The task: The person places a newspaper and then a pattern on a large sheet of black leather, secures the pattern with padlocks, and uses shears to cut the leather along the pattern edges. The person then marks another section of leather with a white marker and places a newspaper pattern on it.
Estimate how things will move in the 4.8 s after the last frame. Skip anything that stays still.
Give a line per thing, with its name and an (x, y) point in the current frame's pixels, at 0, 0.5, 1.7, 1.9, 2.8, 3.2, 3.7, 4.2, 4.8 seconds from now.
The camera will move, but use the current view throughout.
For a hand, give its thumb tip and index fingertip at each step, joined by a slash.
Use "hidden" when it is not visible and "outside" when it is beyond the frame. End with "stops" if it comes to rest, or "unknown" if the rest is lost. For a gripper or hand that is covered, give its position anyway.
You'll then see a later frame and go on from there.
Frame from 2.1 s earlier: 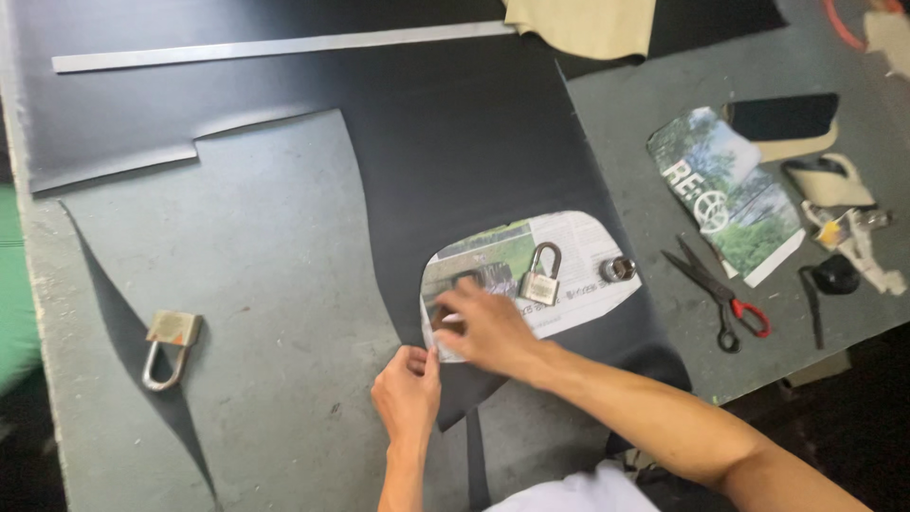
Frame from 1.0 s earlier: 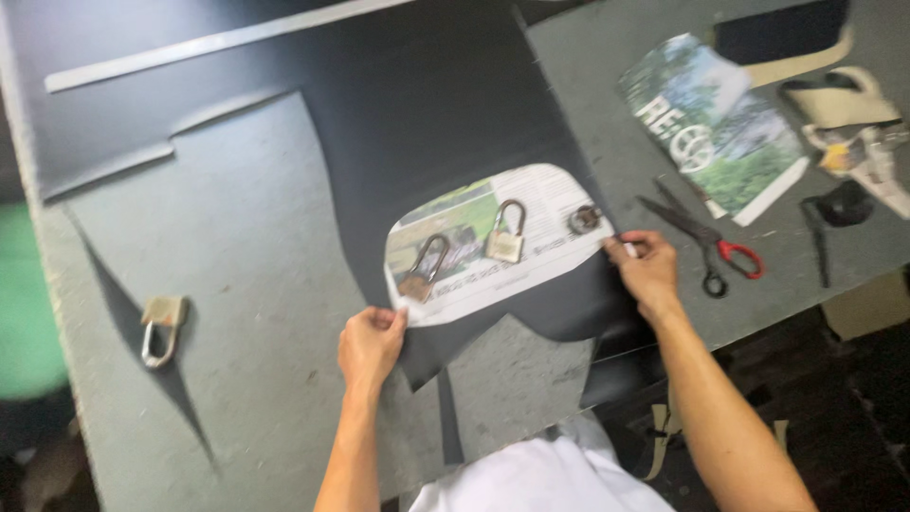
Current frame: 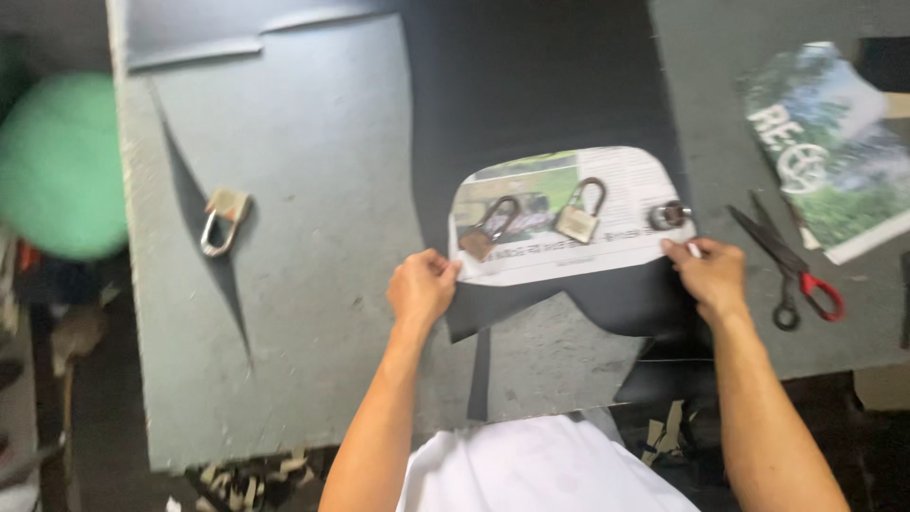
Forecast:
rounded newspaper pattern: (569, 216) (562, 215) (561, 211) (561, 215) (557, 212) (554, 208) (583, 206) (613, 192) (613, 192)
white marker: (692, 249) (684, 253) hidden hidden hidden hidden (696, 244) (749, 211) (714, 214)
shears with red and black handles: (789, 263) (789, 263) (789, 263) (789, 263) (789, 263) (789, 263) (789, 263) (789, 263) (761, 263)
left hand: (458, 264)/(446, 271) (457, 264)/(432, 269) (449, 260)/(440, 271) (450, 264)/(437, 276) (442, 264)/(428, 270) (434, 257)/(427, 267) (445, 255)/(437, 269) (520, 305)/(510, 312) (675, 303)/(655, 270)
right hand: (666, 246)/(676, 251) (657, 243)/(680, 248) (648, 253)/(654, 233) (647, 257)/(655, 237) (475, 268)/(478, 233) (494, 282)/(494, 241) (701, 250)/(698, 235) (759, 220)/(758, 196) (760, 318)/(752, 274)

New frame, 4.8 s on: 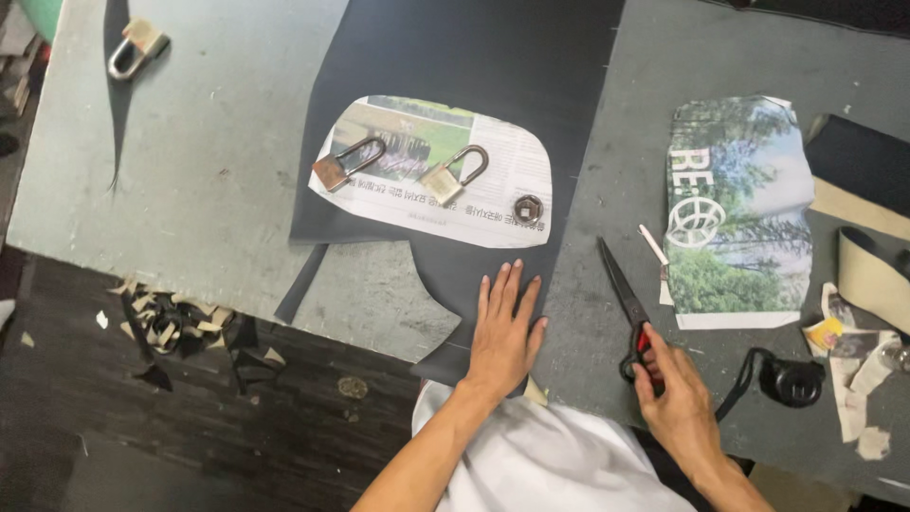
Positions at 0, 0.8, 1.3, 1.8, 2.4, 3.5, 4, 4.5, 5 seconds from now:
shears with red and black handles: (634, 316) (624, 331) (628, 330) (638, 316) (650, 303) (624, 273) (617, 272) (602, 272) (591, 274)
left hand: (538, 322)/(530, 283) (511, 310)/(511, 288) (523, 255)/(500, 203) (521, 253)/(486, 218) (517, 267)/(486, 240) (514, 308)/(489, 295) (515, 310)/(493, 300) (516, 311)/(495, 304) (520, 312)/(499, 308)
right hand: (631, 373)/(642, 327) (642, 390)/(629, 321) (659, 388)/(641, 324) (683, 370)/(647, 305) (697, 353)/(687, 326) (667, 315)/(655, 293) (656, 313)/(652, 289) (639, 311)/(639, 290) (624, 314)/(627, 294)

